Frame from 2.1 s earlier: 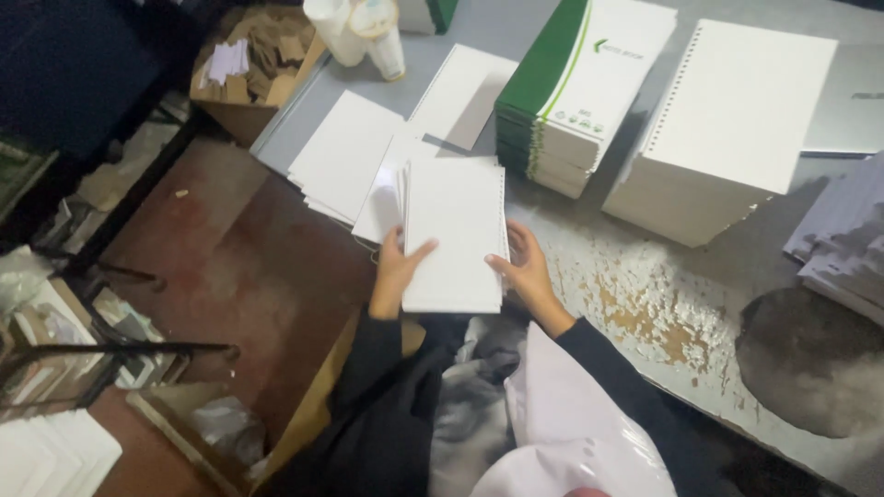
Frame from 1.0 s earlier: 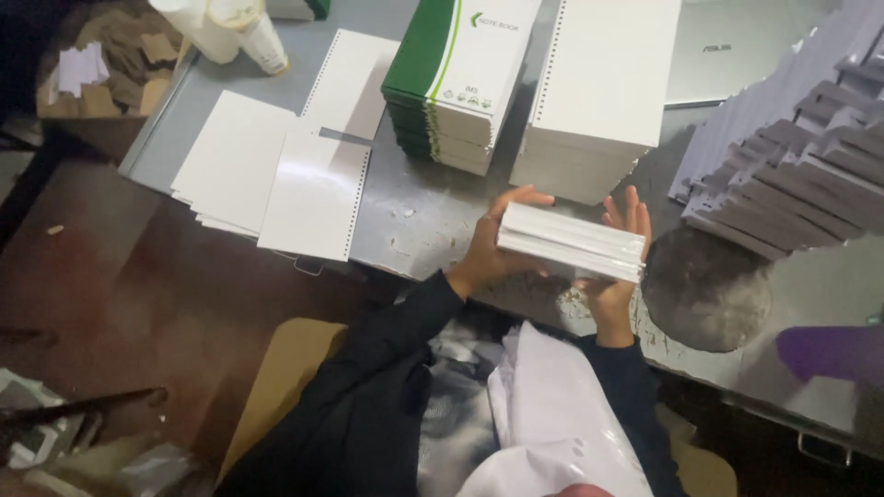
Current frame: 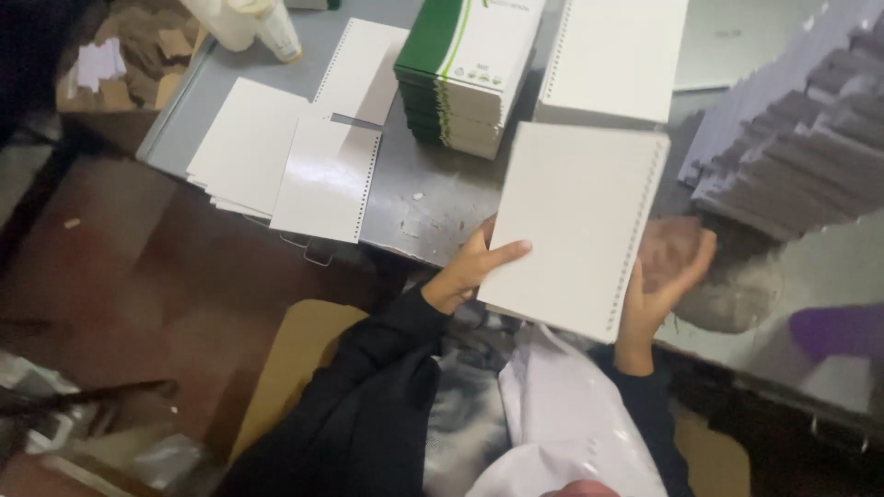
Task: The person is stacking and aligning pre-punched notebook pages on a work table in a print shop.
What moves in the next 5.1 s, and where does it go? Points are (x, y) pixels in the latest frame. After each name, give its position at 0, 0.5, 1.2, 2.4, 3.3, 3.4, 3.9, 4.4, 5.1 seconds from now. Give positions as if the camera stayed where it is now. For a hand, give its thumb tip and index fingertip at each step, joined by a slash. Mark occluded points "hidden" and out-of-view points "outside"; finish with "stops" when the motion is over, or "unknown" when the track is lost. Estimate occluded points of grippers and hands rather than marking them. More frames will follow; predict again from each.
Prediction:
thick bundle of white punched pages: (575, 228) (565, 219) (533, 290) (549, 249) (552, 264) (553, 266) (559, 270) stops
left hand: (533, 247)/(529, 215) (526, 282)/(497, 216) (519, 263)/(526, 243) (507, 242)/(498, 208) (496, 240)/(501, 228) (498, 242)/(502, 231) (507, 251)/(496, 232) stops
right hand: (636, 252)/(715, 238) (596, 273)/(604, 239) (648, 257)/(598, 249) (563, 270)/(576, 255) (588, 291)/(599, 276) (589, 292)/(599, 276) (599, 304)/(613, 285) (601, 309)/(616, 288) (602, 312)/(619, 291)

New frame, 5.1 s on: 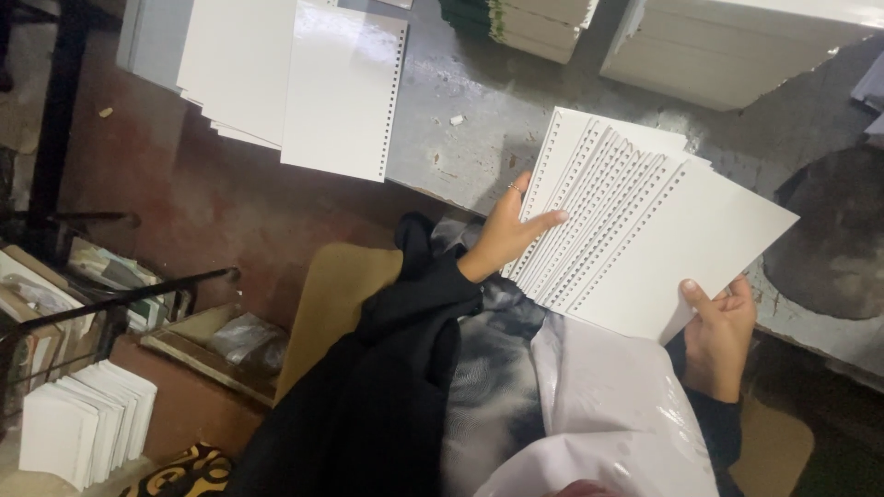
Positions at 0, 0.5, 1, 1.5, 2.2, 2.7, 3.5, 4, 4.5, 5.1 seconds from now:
thick bundle of white punched pages: (641, 231) (643, 236) (645, 237) (630, 237) (685, 221) (660, 205) outside outside outside outside
left hand: (565, 215)/(554, 176) (567, 219)/(562, 188) (562, 211)/(559, 184) (589, 250)/(552, 199) (613, 269)/(635, 169) (616, 251)/(579, 163) outside outside outside (669, 16)/outside
right hand: (686, 282)/(714, 254) (688, 301)/(716, 276) (686, 299)/(717, 276) (642, 276)/(691, 246) (654, 242)/(710, 197) (672, 253)/(706, 189) outside outside outside outside

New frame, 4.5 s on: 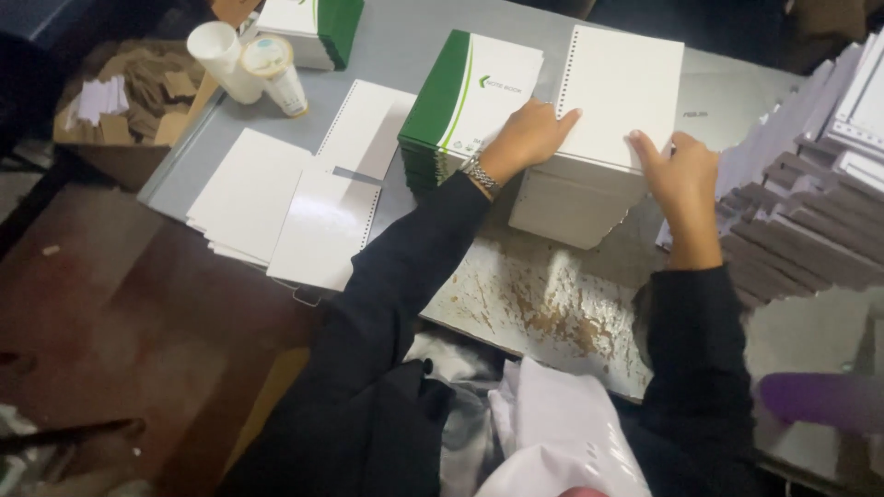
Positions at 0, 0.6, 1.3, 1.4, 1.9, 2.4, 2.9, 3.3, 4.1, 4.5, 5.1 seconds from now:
thick bundle of white punched pages: (619, 99) (603, 130) stops
thinner bundle of glossy white punched pages: (319, 225) (319, 225) (335, 234) (330, 229) (302, 205) (299, 202) (292, 223) (317, 210) (363, 258) stops
single white punched sheet: (247, 191) (247, 191) (247, 191) (247, 191) (247, 191) (247, 191) (247, 191) (247, 191) (252, 185) (236, 180) (352, 263)
left hand: (580, 107)/(544, 144) (534, 179)/(520, 146) (308, 250)/(281, 227) (306, 248)/(282, 228) (205, 222)/(204, 214) (237, 210)/(206, 203) (242, 213)/(227, 235) (252, 200)/(255, 201) (274, 221)/(235, 198) (224, 208)/(229, 185) (383, 295)/(380, 263)
right hand: (633, 132)/(664, 168) (659, 163)/(688, 150) (345, 302)/(338, 263) (328, 311)/(323, 252) (285, 258)/(277, 224) (292, 224)/(331, 203) (288, 252)/(306, 217) (316, 218)/(332, 202) (364, 251)/(373, 245) (377, 259)/(383, 251) (395, 247)/(387, 248)

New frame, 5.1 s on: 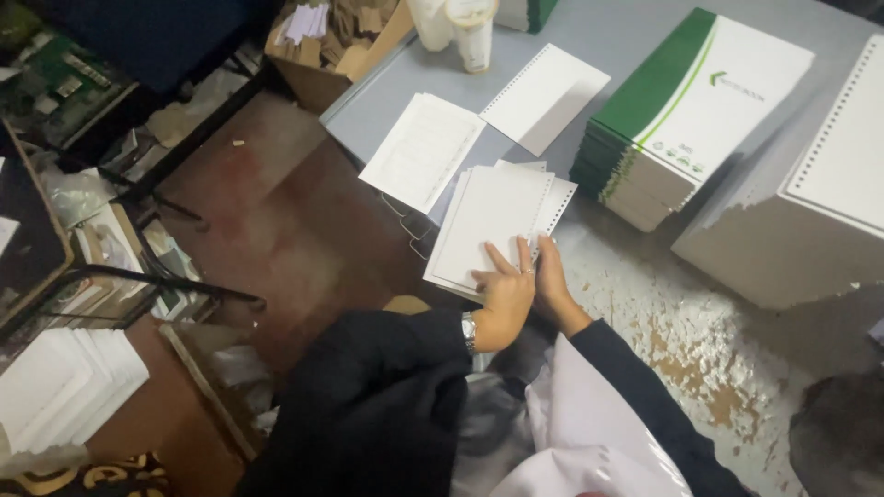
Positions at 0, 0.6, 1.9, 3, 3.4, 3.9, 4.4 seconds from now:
thinner bundle of glossy white punched pages: (500, 235) (556, 269) (709, 413) (665, 379) (750, 341) (699, 356) (700, 361)
single white punched sheet: (488, 232) (544, 276) hidden hidden hidden hidden hidden
left hand: (513, 274)/(521, 242) (528, 271)/(508, 235) (690, 374)/(691, 386) (660, 302)/(647, 296) (662, 361)/(656, 315) (659, 340)/(652, 318) (651, 330)/(666, 317)
right hand: (539, 230)/(528, 228) (578, 302)/(587, 283) (735, 400)/(771, 380) (852, 417)/(753, 368) (738, 388)/(775, 374) (693, 392)/(720, 371) (705, 391)/(744, 391)

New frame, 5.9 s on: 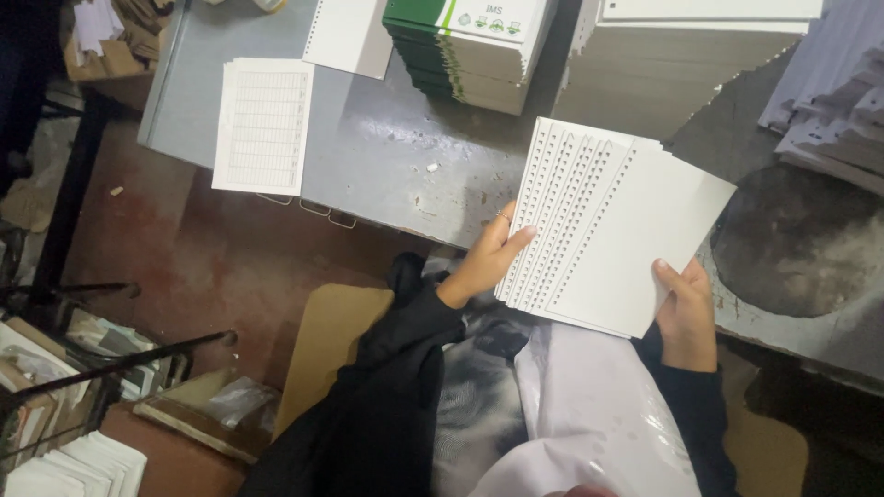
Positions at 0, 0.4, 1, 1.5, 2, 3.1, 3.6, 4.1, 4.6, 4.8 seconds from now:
thinner bundle of glossy white punched pages: (612, 231) (619, 228) (615, 231) (616, 233) (619, 232) (628, 230) (611, 256) (607, 237) (616, 215) (607, 206)
left hand: (538, 223)/(544, 206) (544, 224)/(542, 212) (551, 239)/(527, 205) (553, 231)/(532, 221) (549, 223)/(528, 221) (573, 269)/(560, 218) (581, 276)/(551, 187) (578, 247)/(546, 214) (561, 242)/(548, 211) (562, 253)/(549, 226)
right hand: (655, 254)/(664, 232) (663, 256)/(667, 230) (659, 257)/(666, 235) (657, 259)/(664, 237) (659, 260)/(666, 235) (635, 264)/(662, 236) (645, 306)/(709, 200) (636, 276)/(617, 232) (609, 252)/(619, 238) (611, 265)/(628, 251)

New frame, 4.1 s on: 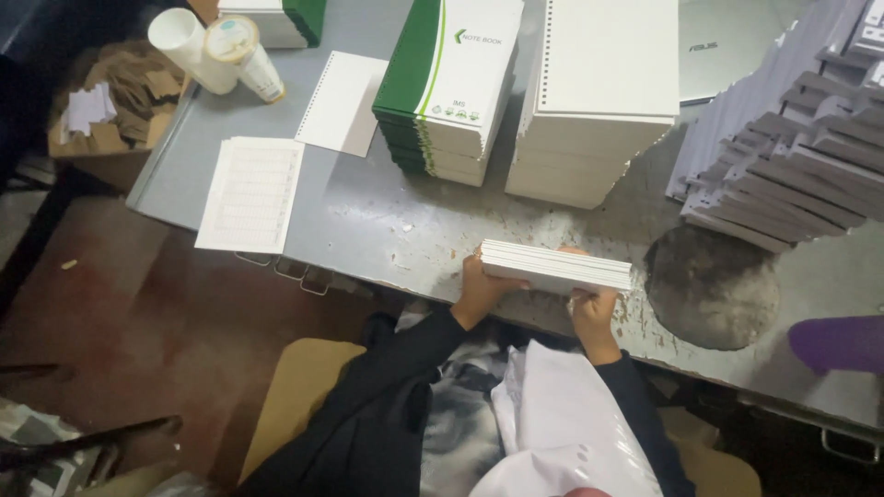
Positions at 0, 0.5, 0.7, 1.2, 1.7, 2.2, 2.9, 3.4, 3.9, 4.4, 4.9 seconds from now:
thinner bundle of glossy white punched pages: (557, 268) (564, 256) (554, 245) (630, 27) (614, 8) (609, 15) stops
left hand: (534, 280)/(506, 255) (520, 280)/(508, 255) (520, 280)/(508, 261) (566, 32)/outside (558, 28)/outside (551, 29)/(535, 4) (511, 99)/(524, 52) (550, 127)/(521, 56) (532, 125)/(517, 63) (527, 120)/(515, 68) (551, 103)/(517, 48)
right hand: (580, 291)/(563, 261) (562, 289)/(568, 278) (563, 297)/(576, 285) (684, 37)/(685, 74) (657, 35)/(651, 46) (655, 41)/(651, 41) (653, 139)/(650, 95) (622, 131)/(661, 97) (623, 141)/(643, 109) (619, 139)/(638, 113) (626, 120)/(666, 86)

